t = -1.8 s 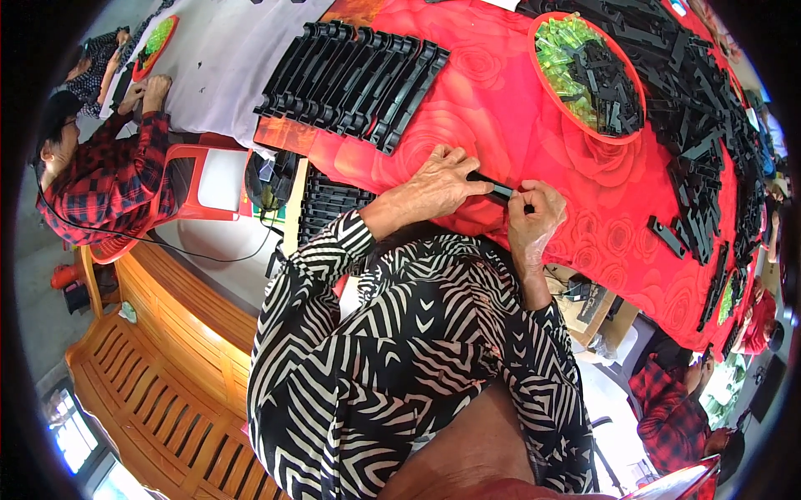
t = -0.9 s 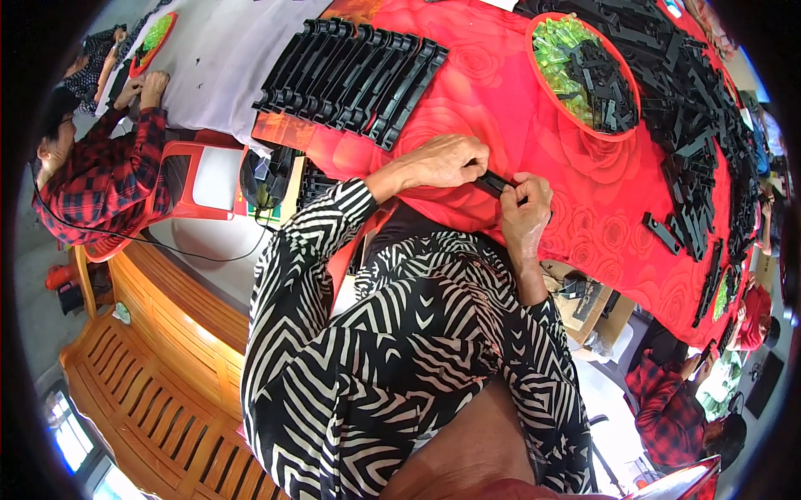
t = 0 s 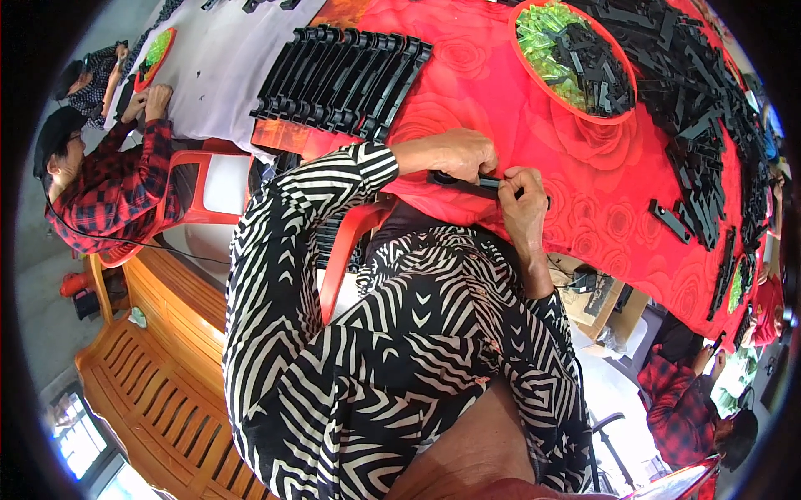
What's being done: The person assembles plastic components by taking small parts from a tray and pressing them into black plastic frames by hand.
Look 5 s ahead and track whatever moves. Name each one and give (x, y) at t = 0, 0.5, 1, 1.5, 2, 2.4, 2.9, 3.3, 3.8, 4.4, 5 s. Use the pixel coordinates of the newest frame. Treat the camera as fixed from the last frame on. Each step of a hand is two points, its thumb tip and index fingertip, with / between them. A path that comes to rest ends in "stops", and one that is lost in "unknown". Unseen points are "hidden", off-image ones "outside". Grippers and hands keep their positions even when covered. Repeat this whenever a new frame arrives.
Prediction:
left hand: (473, 183)/(474, 172) (469, 182)/(474, 178) (470, 181)/(474, 179) (471, 182)/(470, 178) (471, 182)/(475, 171) (484, 182)/(482, 175) (485, 197)/(480, 188) (476, 196)/(474, 189) (475, 191)/(474, 184) (462, 197)/(465, 166) (468, 196)/(469, 171)

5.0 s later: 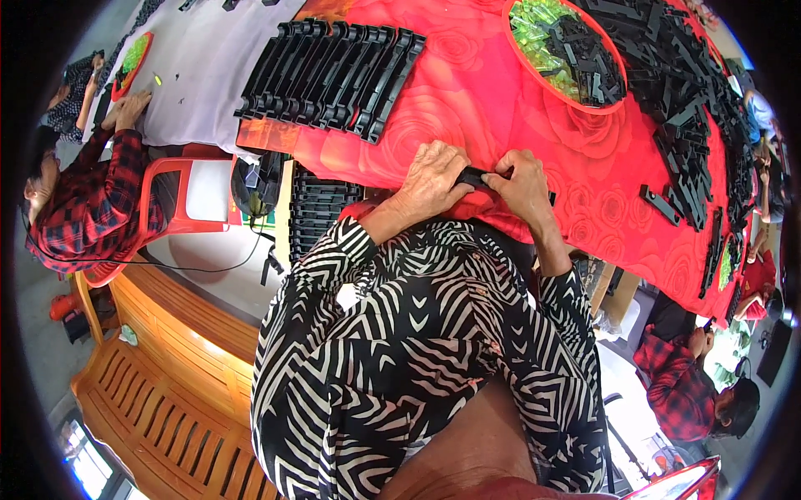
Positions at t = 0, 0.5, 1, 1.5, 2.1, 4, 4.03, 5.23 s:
long black plastic frame: (489, 181) (491, 183) (493, 185) (487, 181) (479, 176) (471, 175) (471, 175) (471, 182)
left hand: (465, 188)/(466, 163) (467, 189)/(466, 167) (469, 191)/(468, 169) (459, 189)/(456, 166) (450, 187)/(442, 167) (468, 174)/(459, 178) (468, 174)/(458, 177) (468, 184)/(456, 185)
right hand: (489, 176)/(504, 171) (483, 183)/(502, 174) (481, 182)/(497, 172) (542, 164)/(552, 162) (512, 192)/(520, 173) (503, 187)/(511, 169) (504, 186)/(511, 168) (482, 184)/(499, 185)

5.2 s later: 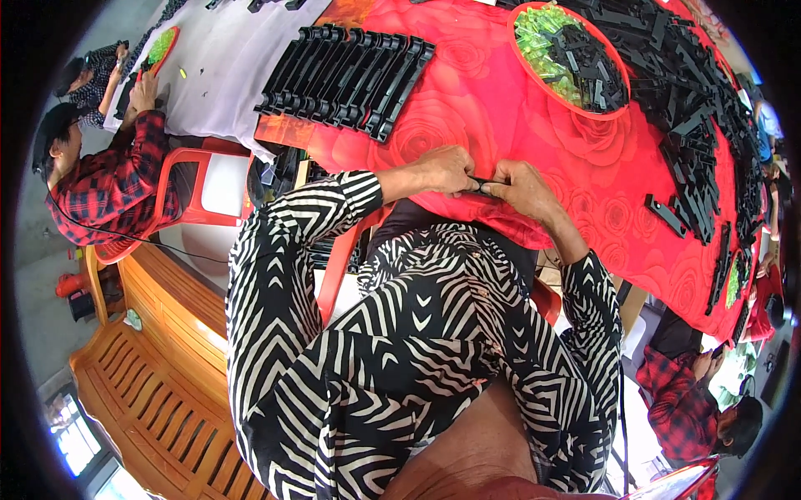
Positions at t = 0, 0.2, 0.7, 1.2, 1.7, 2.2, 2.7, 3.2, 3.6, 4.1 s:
long black plastic frame: (477, 186) (477, 186) (475, 181) (467, 181) (463, 187) (462, 189) (477, 172) (479, 158) stops
left hand: (473, 187)/(462, 188) (472, 187)/(462, 187) (474, 182)/(462, 185) (481, 183)/(462, 181) (477, 191)/(461, 184) (476, 191)/(459, 183) (473, 191)/(464, 169) (475, 173)/(470, 153) stops
right hand: (487, 188)/(503, 190) (486, 189)/(503, 189) (498, 177)/(500, 179) (496, 179)/(503, 176) (496, 188)/(504, 183) (496, 188)/(504, 183) (511, 164)/(514, 169) (521, 154)/(522, 155) (509, 179)/(512, 151) (501, 183)/(508, 155)

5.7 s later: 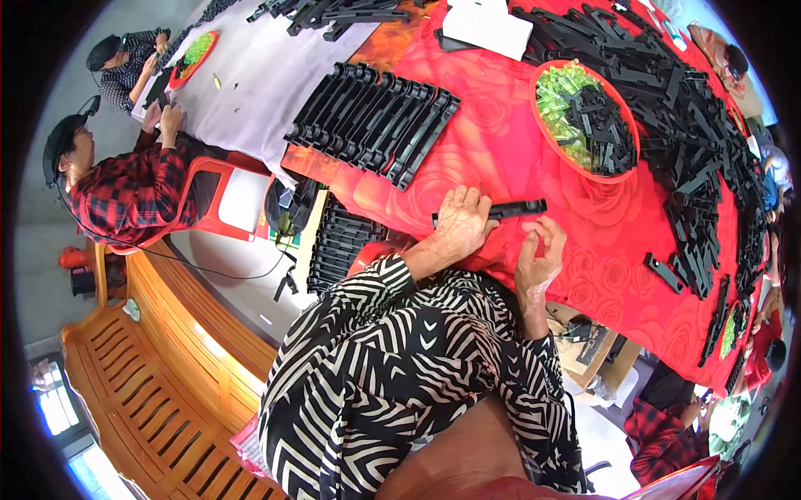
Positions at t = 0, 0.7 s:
long black plastic frame: (491, 212) (433, 145)
left hand: (495, 223)/(483, 207) (447, 149)/(435, 138)
right hand: (533, 233)/(544, 219) (518, 237)/(522, 226)

